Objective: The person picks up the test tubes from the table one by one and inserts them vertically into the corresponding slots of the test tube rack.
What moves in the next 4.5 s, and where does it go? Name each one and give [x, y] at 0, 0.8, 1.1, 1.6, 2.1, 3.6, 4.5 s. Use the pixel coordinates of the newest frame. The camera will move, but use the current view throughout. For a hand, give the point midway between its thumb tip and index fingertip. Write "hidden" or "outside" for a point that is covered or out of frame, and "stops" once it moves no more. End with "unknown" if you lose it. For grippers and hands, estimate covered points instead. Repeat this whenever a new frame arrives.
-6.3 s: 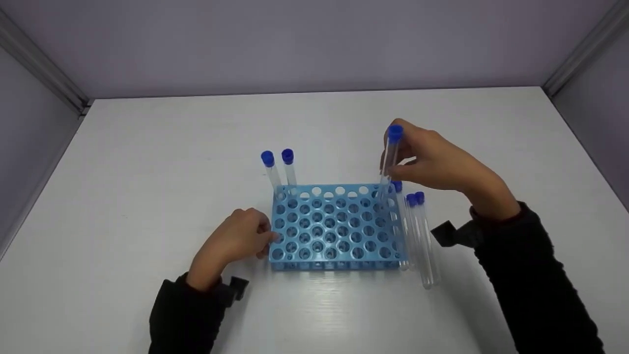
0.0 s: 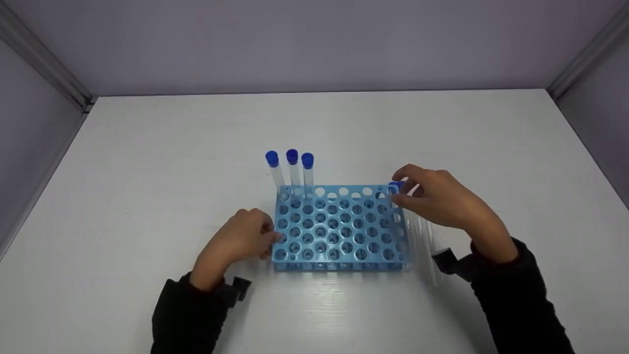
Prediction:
right hand: [393, 191] [419, 197] [424, 203] [427, 208] [426, 211] [426, 209] [431, 203]

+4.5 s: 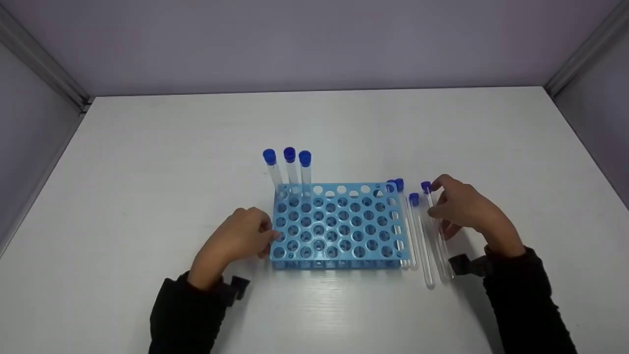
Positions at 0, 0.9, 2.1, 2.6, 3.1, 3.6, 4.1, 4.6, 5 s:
clear test tube with blue cap: [436, 233] [443, 219] [444, 194] [443, 194] [443, 194] [444, 194] [445, 193] [442, 180] [431, 167]
right hand: [427, 200] [437, 185] [447, 180] [446, 179] [446, 179] [445, 180] [446, 177] [441, 162] [429, 149]

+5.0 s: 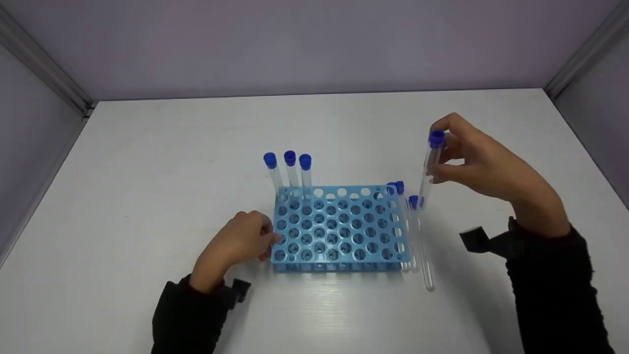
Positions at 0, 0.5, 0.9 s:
clear test tube with blue cap: [429, 171] [411, 164] [393, 160]
right hand: [427, 153] [407, 146] [388, 144]

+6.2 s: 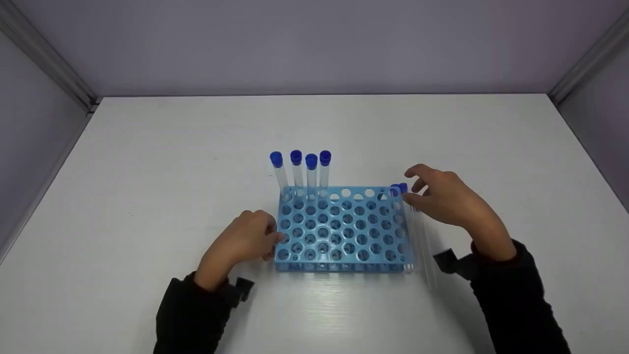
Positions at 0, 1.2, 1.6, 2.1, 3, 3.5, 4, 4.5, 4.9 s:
clear test tube with blue cap: [425, 246] [425, 246] [425, 246] [425, 246] [429, 246] [428, 246] [429, 245] [431, 237] [431, 233]
right hand: [403, 186] [421, 211] [422, 215] [421, 218] [421, 217] [420, 217] [422, 216] [424, 210] [426, 206]

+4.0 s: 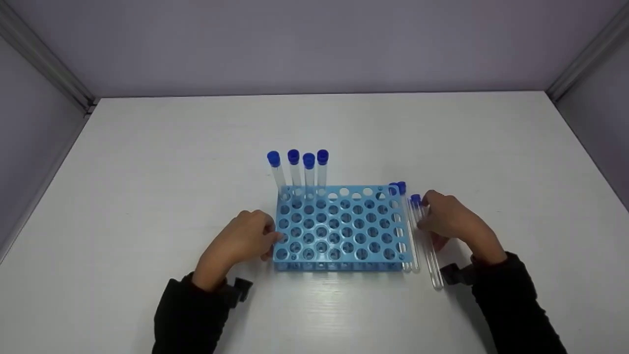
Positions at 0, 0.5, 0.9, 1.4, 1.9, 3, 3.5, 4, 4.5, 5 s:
clear test tube with blue cap: [427, 243] [428, 235] [429, 231] [430, 225] [430, 221] [435, 212] [437, 211] [437, 209] [437, 209] [437, 201]
right hand: [420, 215] [422, 208] [423, 205] [426, 200] [427, 196] [433, 191] [435, 193] [436, 196] [438, 196] [436, 186]

